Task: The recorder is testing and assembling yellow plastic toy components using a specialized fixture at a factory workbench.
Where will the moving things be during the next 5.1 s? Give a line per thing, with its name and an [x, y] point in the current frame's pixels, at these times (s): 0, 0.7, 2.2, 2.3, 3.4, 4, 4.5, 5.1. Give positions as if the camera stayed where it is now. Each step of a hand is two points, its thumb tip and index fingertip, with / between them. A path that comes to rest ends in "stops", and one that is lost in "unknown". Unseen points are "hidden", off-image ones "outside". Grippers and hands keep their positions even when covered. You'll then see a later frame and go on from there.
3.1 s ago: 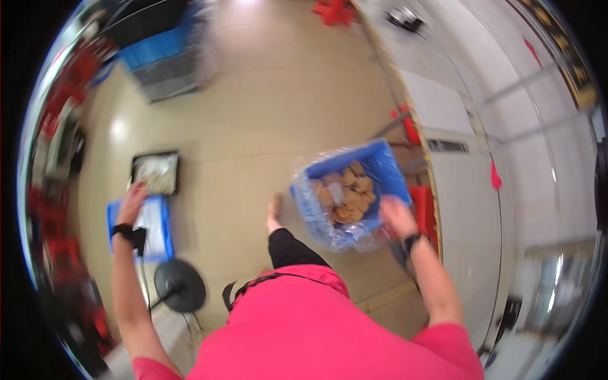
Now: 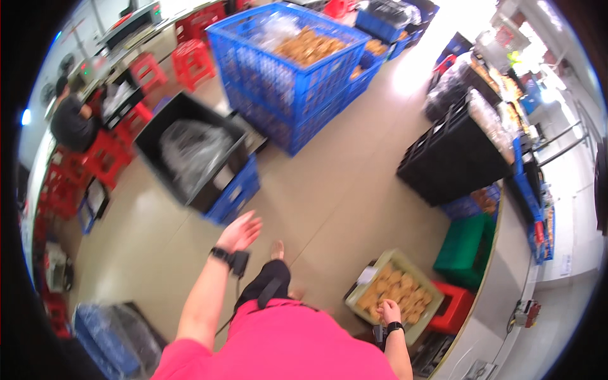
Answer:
left hand: [245, 216]/[251, 213] [347, 101]/[345, 108] [407, 41]/[404, 44] [408, 41]/[405, 44] [443, 44]/[441, 45] [454, 65]/[457, 70] [447, 67]/[445, 68] [450, 73]/[446, 74]
right hand: [382, 302]/[381, 301] [405, 206]/[403, 212] [430, 57]/[429, 61] [431, 56]/[430, 60] [464, 63]/[463, 64] [487, 81]/[490, 82] stops

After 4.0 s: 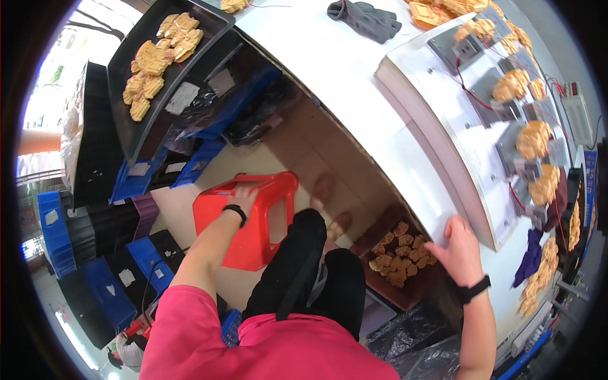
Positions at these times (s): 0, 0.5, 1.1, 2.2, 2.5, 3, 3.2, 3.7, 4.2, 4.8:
red plastic stool: [245, 218] [251, 231] [268, 230] hidden hidden hidden hidden hidden hidden hidden
left hand: [245, 222]/[256, 191] [247, 226]/[243, 211] [268, 214]/[267, 219] [379, 100]/[392, 88] [425, 80]/[428, 67] [419, 85]/[428, 72] [411, 86]/[421, 70] [402, 86]/[415, 64] [408, 83]/[416, 46] [406, 107]/[418, 75]
right hand: [433, 247]/[452, 235] [441, 270]/[454, 257] [441, 274]/[449, 273] [489, 201]/[494, 198] [494, 176]/[495, 177] [490, 186]/[493, 186] [484, 188]/[490, 184] [482, 186]/[488, 184] [455, 139]/[467, 129] [430, 103]/[435, 97]

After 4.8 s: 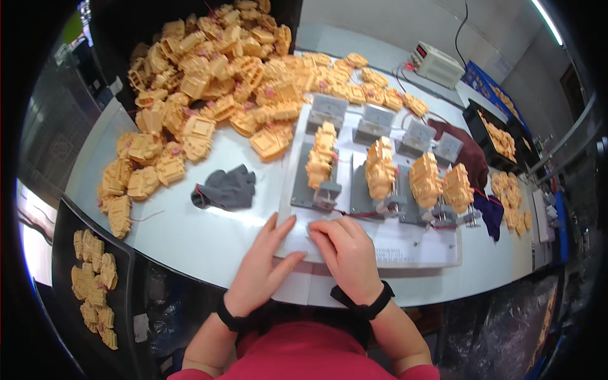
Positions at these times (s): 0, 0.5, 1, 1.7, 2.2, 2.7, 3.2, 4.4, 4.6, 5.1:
left hand: [302, 256]/[294, 219] [298, 250]/[290, 213] [292, 250]/[286, 215] [283, 240]/[281, 209] [271, 237]/[272, 213] [283, 232]/[285, 216] [298, 256]/[303, 234] [445, 263]/[452, 270] [447, 268]/[448, 272] [458, 278]/[454, 282]
right hand: [317, 238]/[318, 230] [316, 228]/[319, 224] [315, 232]/[316, 224] [471, 249]/[463, 240] [475, 253]/[451, 241] [478, 261]/[460, 249] [493, 262]/[483, 251] [493, 167]/[496, 152] [494, 177]/[496, 162] [517, 185]/[518, 172]

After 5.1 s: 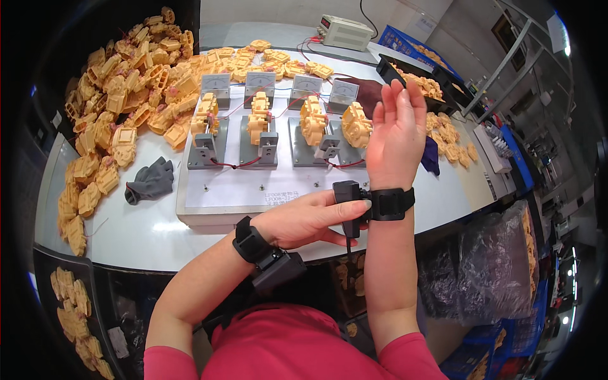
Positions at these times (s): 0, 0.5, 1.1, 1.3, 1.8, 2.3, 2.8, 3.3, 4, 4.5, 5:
yellow plastic toy gearbox: [205, 116] [205, 116] [205, 116] [205, 116] [205, 116] [205, 116] [205, 116] [205, 116] [205, 116] [205, 116] [193, 120]
left hand: [365, 198]/[374, 209] [369, 198]/[373, 215] [319, 184]/[328, 170] [232, 153]/[240, 128] [199, 144]/[182, 110] [161, 139]/[159, 114] [157, 139]/[152, 112] [191, 217]/[188, 195] [211, 200]/[211, 190] [209, 198]/[208, 189] [199, 121]/[192, 112]
right hand: [409, 94]/[407, 82] [401, 93]/[399, 80] [381, 122]/[376, 108] [278, 254]/[276, 217] [218, 271]/[214, 260] [206, 270]/[204, 260] [204, 262]/[203, 259] [357, 207]/[355, 206] [344, 195]/[341, 194] [286, 192]/[282, 187] [207, 178]/[213, 147]

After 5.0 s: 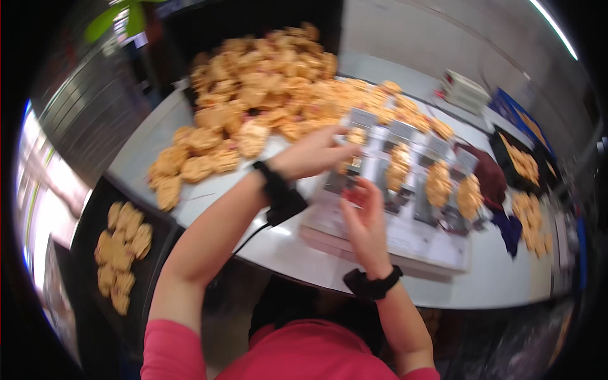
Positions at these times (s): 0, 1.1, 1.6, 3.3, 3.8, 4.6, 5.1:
yellow plastic toy gearbox: [352, 149] [158, 229] stops
left hand: [357, 152]/[346, 138] [159, 200]/[155, 178] [364, 243]/[373, 236] unknown
right hand: [348, 204]/[361, 179] [389, 235]/[391, 231] [393, 236]/[394, 231] [391, 238]/[393, 233] [390, 238]/[392, 231] stops

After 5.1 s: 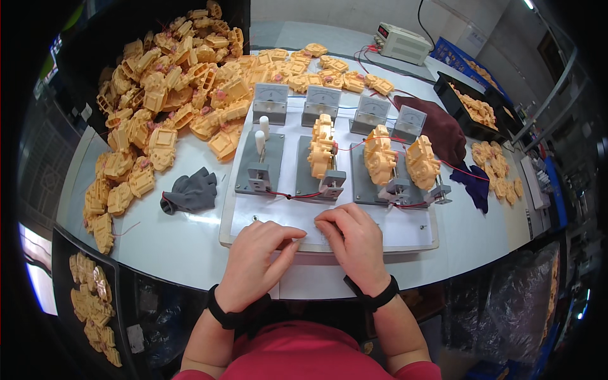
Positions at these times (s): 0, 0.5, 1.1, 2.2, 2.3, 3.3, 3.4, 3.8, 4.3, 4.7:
yellow plastic toy gearbox: [321, 145] [321, 145] [321, 145] [377, 220] [387, 259] [427, 359] stops
left hand: [294, 247]/[299, 236] [292, 245]/[299, 235] [291, 245]/[298, 235] [306, 206]/[344, 183] [307, 245]/[349, 219] [294, 293]/[307, 268] [277, 276]/[286, 254] [267, 259]/[270, 241] stops
right hand: [323, 223]/[325, 219] [321, 222]/[324, 218] [320, 223]/[323, 220] [330, 234]/[370, 195] [332, 252]/[379, 213] [409, 315]/[406, 313] [418, 301]/[415, 297] [378, 226]/[378, 222] stops

